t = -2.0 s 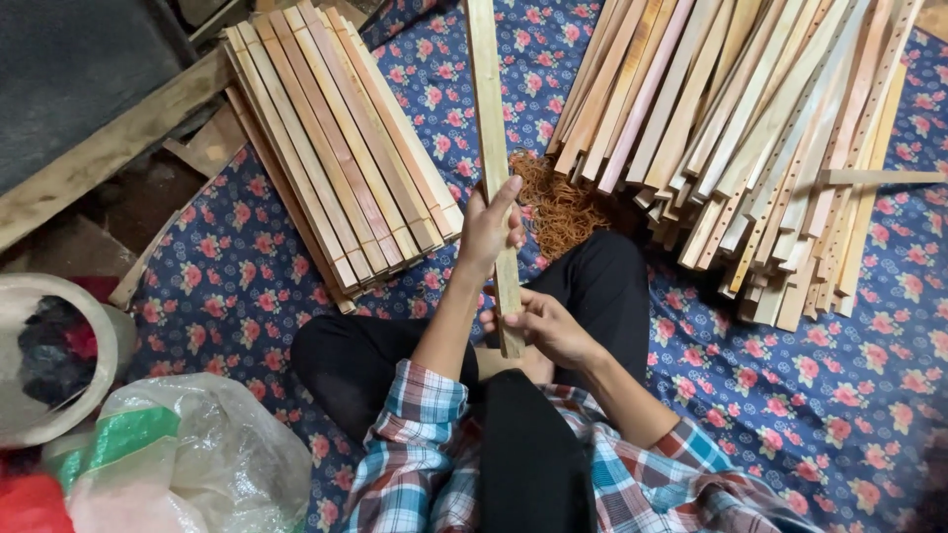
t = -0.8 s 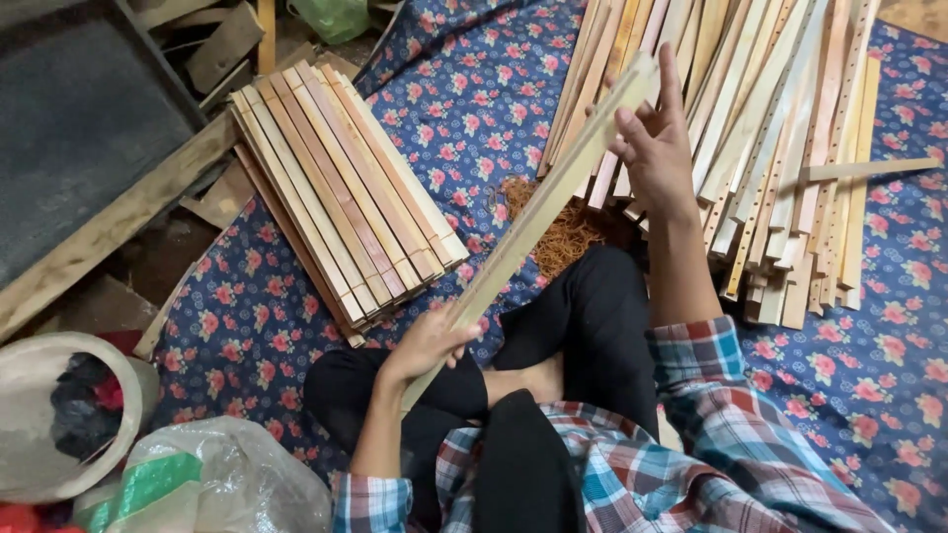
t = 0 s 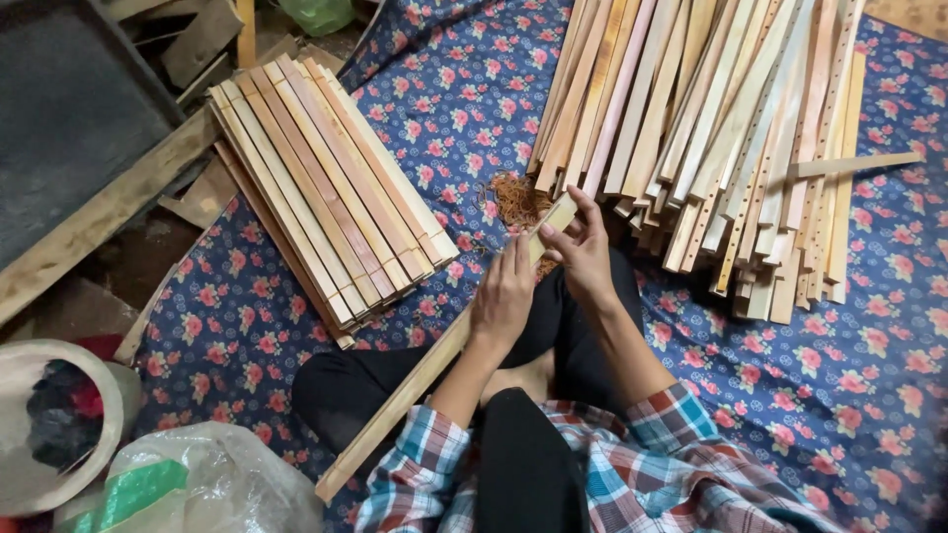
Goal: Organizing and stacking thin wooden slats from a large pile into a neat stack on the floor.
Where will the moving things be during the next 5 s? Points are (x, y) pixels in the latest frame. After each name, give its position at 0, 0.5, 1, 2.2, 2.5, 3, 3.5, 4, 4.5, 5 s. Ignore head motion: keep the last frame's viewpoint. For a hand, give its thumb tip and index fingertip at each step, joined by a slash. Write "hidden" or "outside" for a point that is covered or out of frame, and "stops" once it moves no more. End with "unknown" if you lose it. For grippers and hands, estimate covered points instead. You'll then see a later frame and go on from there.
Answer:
pale yellow-green wooden slat pair: (449, 343) (430, 355) (433, 352) (437, 358) (439, 360) (432, 368) (418, 361) (407, 366) (309, 276) (409, 168)
left hand: (536, 261)/(524, 230) (528, 258)/(518, 252) (524, 261)/(516, 254) (525, 254)/(527, 258) (531, 260)/(529, 257) (532, 272)/(518, 252) (497, 243)/(489, 230) (524, 280)/(521, 259) (508, 321)/(498, 290) (501, 248)/(475, 230)
right hand: (544, 227)/(572, 188) (551, 202)/(546, 207) (553, 229)/(553, 234) (553, 240)/(551, 248) (557, 238)/(555, 224) (532, 263)/(533, 233) (604, 287)/(598, 319) (550, 252)/(552, 226) (528, 329)/(521, 322) (512, 312)/(502, 306)

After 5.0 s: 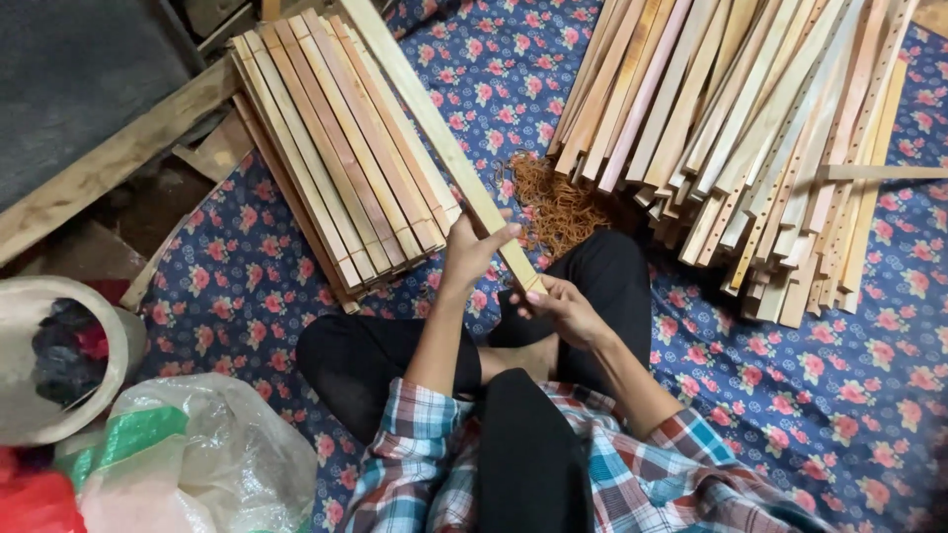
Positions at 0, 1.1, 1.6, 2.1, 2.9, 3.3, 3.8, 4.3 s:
pale yellow-green wooden slat pair: (438, 136) (501, 149) (492, 162) (457, 150) (346, 148) stops
left hand: (523, 228)/(496, 207) (541, 265)/(531, 239) (534, 268)/(524, 244) (511, 270)/(501, 244) (395, 214)/(363, 200) (395, 207)/(365, 196) (494, 212)/(485, 195) (599, 201)/(586, 194)
right hand: (527, 294)/(517, 287) (522, 310)/(510, 305) (523, 321)/(507, 311) (503, 309)/(499, 284) (395, 235)/(397, 223) (396, 233)/(398, 222) (493, 226)/(490, 216) (608, 181)/(602, 193)

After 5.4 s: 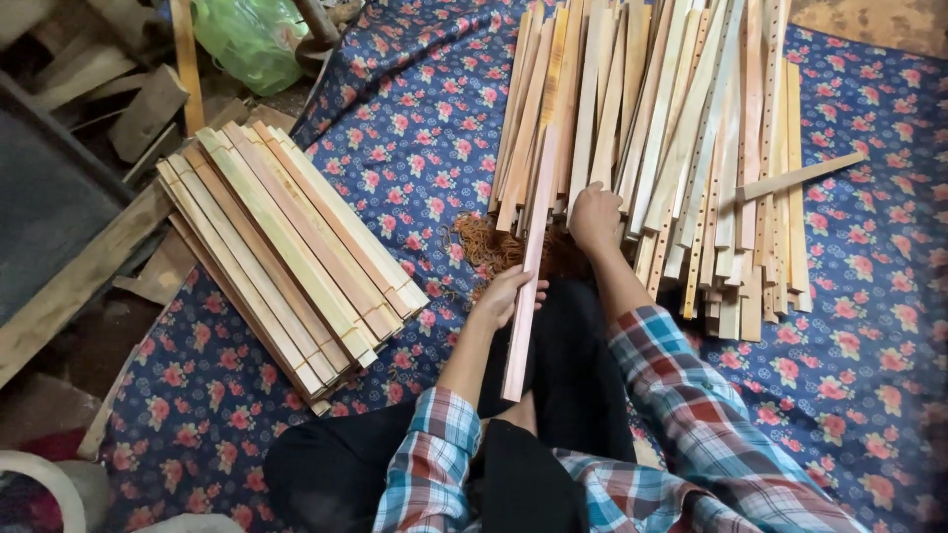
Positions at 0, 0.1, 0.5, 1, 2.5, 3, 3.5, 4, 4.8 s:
pink wooden slat: (533, 259) (534, 257) (533, 255) (527, 255) (469, 312) (464, 316) (462, 318) (406, 389) (401, 393)
beige wooden slat: (587, 126) (601, 138) (571, 198) (540, 256) (474, 322) (469, 326) (466, 328) (403, 387) (400, 392)
left hand: (530, 270)/(529, 263) (532, 269)/(531, 261) (525, 266)/(527, 262) (543, 291)/(526, 275) (426, 418)/(421, 371) (423, 409)/(413, 375) (413, 415)/(407, 384) (383, 467)/(367, 446) (474, 295)/(472, 297)
right hand: (588, 208)/(600, 191) (574, 215)/(588, 219) (538, 323)/(549, 314) (498, 397)/(528, 383) (574, 201)/(588, 167) (579, 205)/(590, 171) (577, 205)/(585, 173) (501, 258)/(504, 243) (487, 267)/(496, 248)

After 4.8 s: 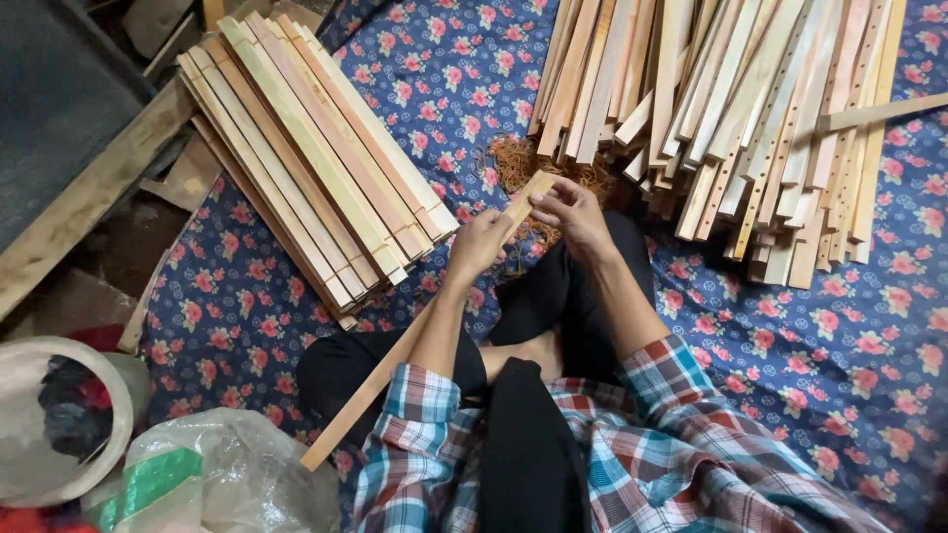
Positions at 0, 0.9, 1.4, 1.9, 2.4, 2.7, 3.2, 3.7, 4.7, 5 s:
pink wooden slat: (430, 320) (423, 326) (426, 331) (422, 340) (428, 344) (426, 356) (302, 278) (404, 156) (466, 163) (495, 178)
beige wooden slat: (430, 318) (423, 325) (426, 330) (422, 338) (428, 343) (425, 354) (302, 275) (404, 153) (479, 162) (503, 182)
left hand: (512, 224)/(510, 227) (505, 225)/(507, 230) (513, 233)/(514, 236) (514, 250)/(517, 248) (504, 233)/(503, 215) (515, 252)/(516, 229) (501, 303)/(495, 279) (453, 171)/(396, 166) (491, 199)/(473, 194) (464, 281)/(433, 256)
right hand: (529, 194)/(540, 176) (522, 225)/(524, 230) (543, 220)/(542, 208) (521, 235)/(517, 206) (613, 251)/(607, 265) (571, 209)/(558, 203) (539, 310)/(530, 299) (513, 311)/(504, 303) (503, 297)/(495, 260) (597, 94)/(608, 55)

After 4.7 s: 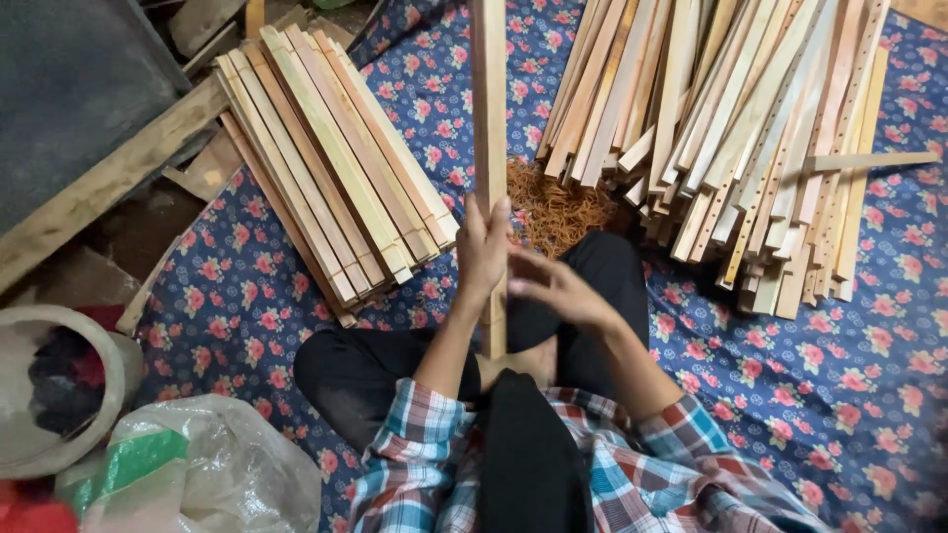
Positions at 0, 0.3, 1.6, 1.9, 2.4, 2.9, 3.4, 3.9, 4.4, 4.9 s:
pink wooden slat: (484, 163) (511, 178) (444, 323) (448, 325) (448, 326) (448, 335) (433, 345) (451, 351) (349, 353) (399, 155)
beige wooden slat: (496, 163) (518, 183) (447, 326) (451, 328) (451, 329) (450, 336) (434, 347) (453, 353) (349, 357) (399, 158)
left hand: (506, 197)/(487, 195) (473, 274)/(446, 247) (525, 210)/(521, 220) (524, 213)/(524, 226) (524, 211)/(527, 230) (528, 235)/(529, 244) (513, 230)/(515, 239) (529, 248)/(533, 235) (511, 283)/(519, 273) (518, 229)/(517, 176)
right hand: (509, 293)/(503, 258) (613, 105)/(624, 74) (508, 259)/(516, 247) (518, 254)/(522, 251) (557, 214)/(562, 217) (564, 193)/(580, 170) (552, 252)/(541, 233) (576, 258)/(574, 221) (553, 264)/(549, 245) (507, 330)/(505, 328)

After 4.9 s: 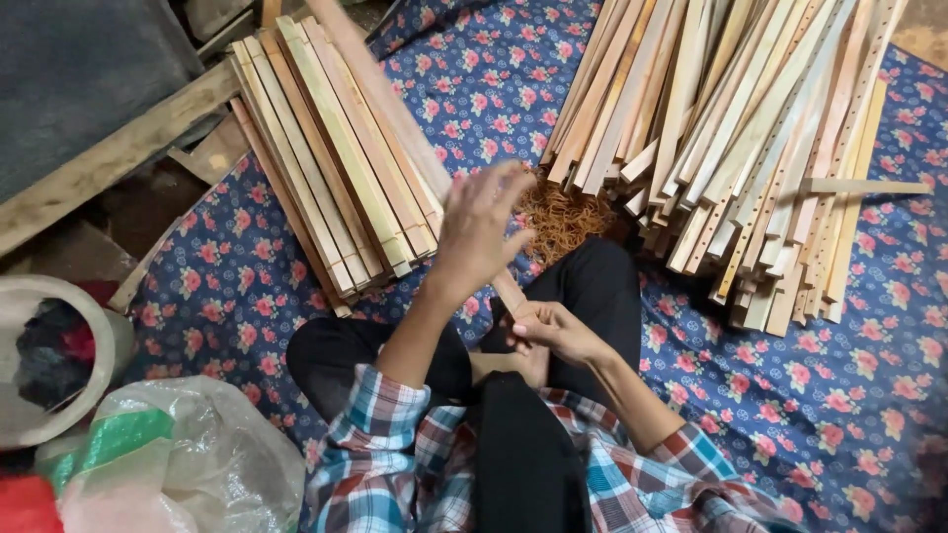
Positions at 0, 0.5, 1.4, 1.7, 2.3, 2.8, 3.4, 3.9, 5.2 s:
pink wooden slat: (418, 148) (505, 169) (508, 168) (506, 166) (414, 169) (323, 167) (333, 160) (333, 156) (325, 133)
beige wooden slat: (418, 151) (505, 171) (508, 171) (506, 169) (415, 172) (323, 171) (334, 163) (334, 159) (323, 136)
left hand: (531, 229)/(534, 177) (543, 266)/(515, 225) (538, 265)/(517, 222) (535, 270)/(514, 228) (473, 275)/(452, 245) (365, 242)/(345, 223) (369, 225)/(351, 215) (389, 230)/(369, 218) (600, 298)/(598, 288)
right hand: (511, 329)/(509, 327) (520, 294)/(518, 302) (523, 309)/(501, 305) (516, 312)/(498, 303) (462, 315)/(456, 292) (364, 257)/(361, 245) (374, 245)/(372, 230) (383, 249)/(381, 239) (649, 179)/(653, 171)

